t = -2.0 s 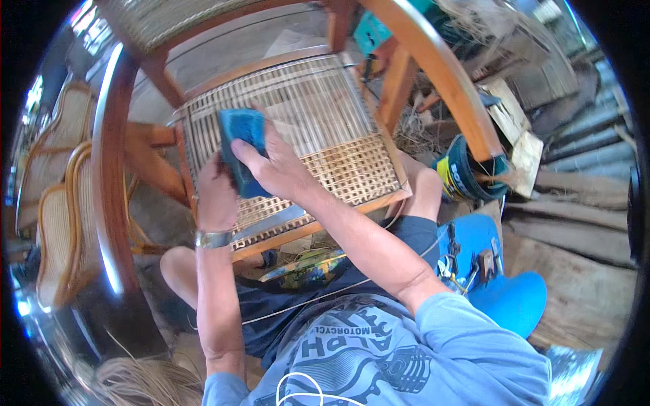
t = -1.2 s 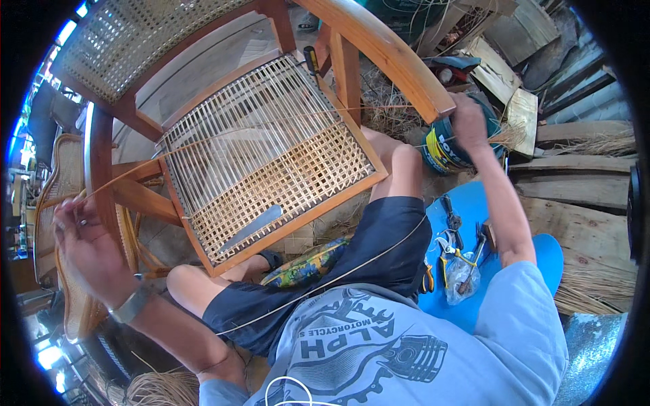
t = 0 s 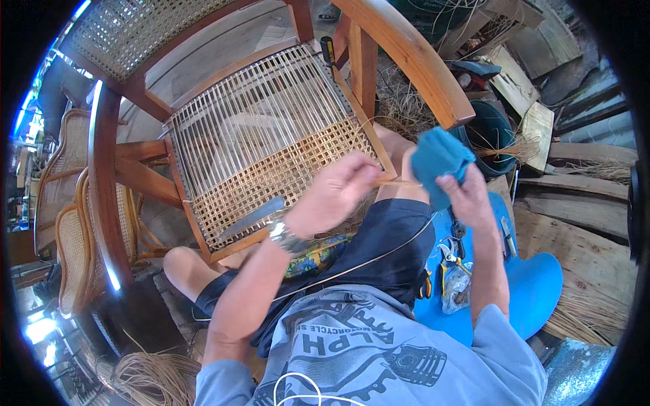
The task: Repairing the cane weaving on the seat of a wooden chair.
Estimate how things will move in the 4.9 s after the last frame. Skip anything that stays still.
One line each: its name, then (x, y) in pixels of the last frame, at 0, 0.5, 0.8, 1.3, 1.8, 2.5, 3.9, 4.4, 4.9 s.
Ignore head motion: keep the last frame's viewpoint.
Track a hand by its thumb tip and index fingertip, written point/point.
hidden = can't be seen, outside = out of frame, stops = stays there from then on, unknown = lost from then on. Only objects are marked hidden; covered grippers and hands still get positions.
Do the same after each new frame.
blue sponge cloth: (440, 162) (416, 148) (364, 171) (384, 163) (446, 172) (479, 152) (323, 151) stops
long thin cane strand: (401, 183) (367, 159) (364, 156) (378, 166) (328, 164) (305, 170) (388, 182) (342, 189) (306, 210)
left hand: (372, 174)/(374, 178) (341, 169)/(346, 166) (357, 174)/(363, 166) (354, 197)/(354, 207) (249, 183)/(254, 175) (159, 211)/(161, 203) (278, 174)/(284, 171) (256, 196)/(265, 191) (229, 222)/(238, 216)
right hand: (443, 170)/(442, 147) (416, 157)/(416, 127) (342, 201)/(348, 167) (376, 161)/(370, 156) (446, 171)/(436, 147) (483, 164)/(482, 141) (427, 189)/(428, 193) (430, 187)/(433, 191) (395, 196)/(399, 200)

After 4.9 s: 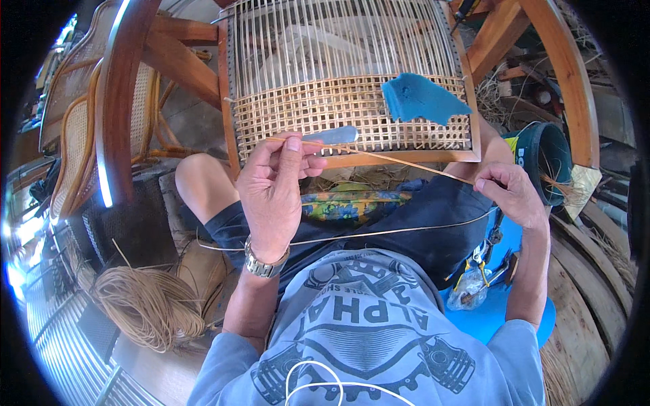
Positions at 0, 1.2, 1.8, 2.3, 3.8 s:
long thin cane strand: (391, 158) (499, 195) (477, 161) (455, 141) (445, 70)
left hand: (292, 140)/(304, 136) (399, 174)/(397, 181) (408, 152)/(402, 152) (405, 133)/(401, 131) (442, 44)/(434, 35)
right hand: (479, 184)/(479, 189) (608, 235)/(606, 232) (537, 159)/(537, 139) (494, 165)/(495, 157) (453, 84)/(449, 83)

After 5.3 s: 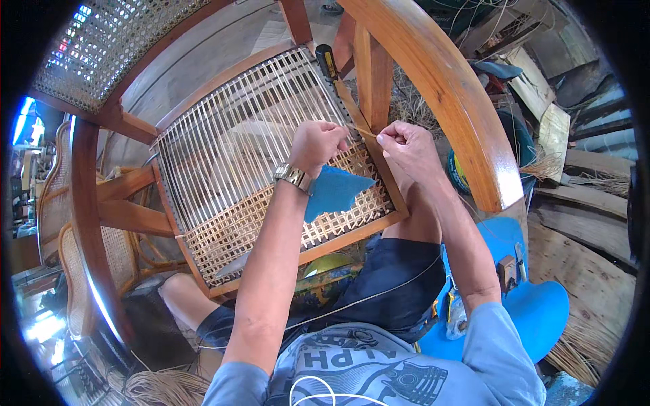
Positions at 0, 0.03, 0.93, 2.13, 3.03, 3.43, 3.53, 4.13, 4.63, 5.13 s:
long thin cane strand: (363, 131) (363, 131) (351, 128) (369, 140) (362, 136) (358, 133) (357, 132) (351, 130) (347, 128) (326, 140)
left hand: (347, 129)/(348, 140) (347, 129)/(348, 140) (335, 114)/(335, 116) (335, 132)/(336, 146) (329, 133)/(331, 145) (319, 133)/(324, 148) (318, 134)/(325, 147) (307, 135)/(314, 145) (298, 114)/(306, 115) (210, 187)/(219, 192)
right hand: (379, 137)/(380, 138) (378, 137)/(380, 138) (365, 133)/(366, 133) (401, 148)/(403, 147) (390, 143)/(391, 143) (382, 138)/(383, 135) (383, 138)/(385, 134) (378, 137)/(379, 133) (377, 135)/(378, 131) (457, 142)/(458, 130)

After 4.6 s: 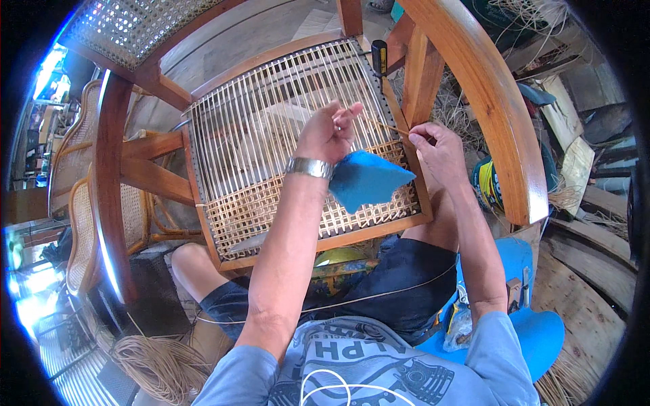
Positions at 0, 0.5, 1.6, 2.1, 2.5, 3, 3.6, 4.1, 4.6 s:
long thin cane strand: (386, 125) (365, 133) (319, 104) (356, 130) (363, 129) (354, 133) (350, 132) stops
left hand: (340, 103)/(348, 106) (241, 161)/(249, 166) (283, 90)/(295, 94) (352, 134)/(350, 141) (350, 130)/(352, 138) (339, 131)/(340, 137) (341, 136)/(342, 143) (332, 137)/(338, 146) (325, 137)/(330, 142)
right hand: (414, 136)/(414, 133) (488, 157)/(490, 146) (345, 110)/(337, 118) (366, 124)/(370, 124) (377, 123)/(378, 124) (366, 130)/(370, 130) stops

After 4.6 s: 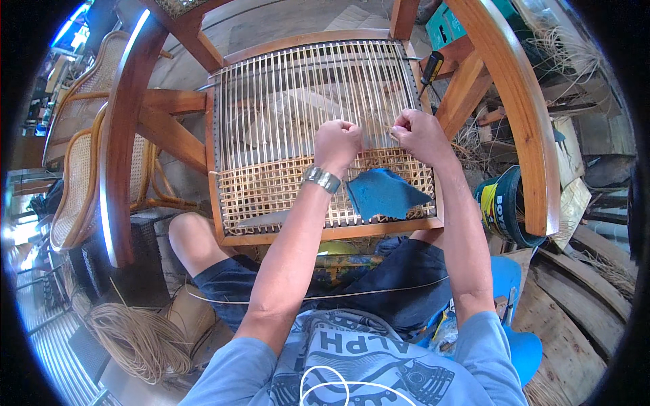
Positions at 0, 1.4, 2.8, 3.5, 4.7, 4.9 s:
long thin cane strand: (378, 131) (365, 125) (232, 148) (342, 129) (343, 134) (346, 136)
left hand: (356, 129)/(359, 135) (335, 131)/(337, 137) (210, 156)/(219, 152) (332, 134)/(330, 136) (325, 138)/(328, 143) (327, 138)/(325, 142)
right hand: (396, 129)/(400, 130) (392, 122)/(395, 124) (257, 145)/(261, 141) (352, 131)/(359, 129) (359, 135)/(363, 136) (361, 135)/(364, 136)

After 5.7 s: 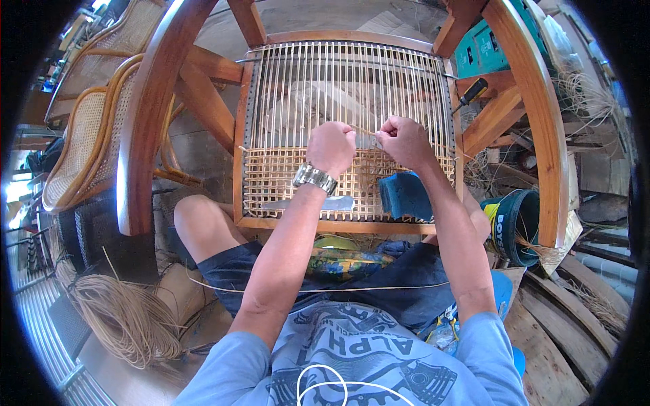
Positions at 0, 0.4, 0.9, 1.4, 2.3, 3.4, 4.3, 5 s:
long thin cane strand: (366, 131) (365, 134) (366, 135) (361, 130) (355, 128) (313, 111) (345, 127) (336, 132)
left hand: (353, 132)/(349, 135) (348, 133)/(352, 137) (344, 130)/(343, 133) (333, 129)/(334, 134) (334, 123)/(337, 134) (284, 126)/(291, 125) (324, 129)/(324, 135) (314, 131)/(317, 144)
right hand: (380, 135)/(384, 136) (378, 136)/(382, 137) (382, 140)/(385, 141) (380, 137)/(385, 138) (368, 129)/(377, 128) (339, 105)/(340, 101) (368, 130)/(371, 132) (359, 135)/(362, 135)

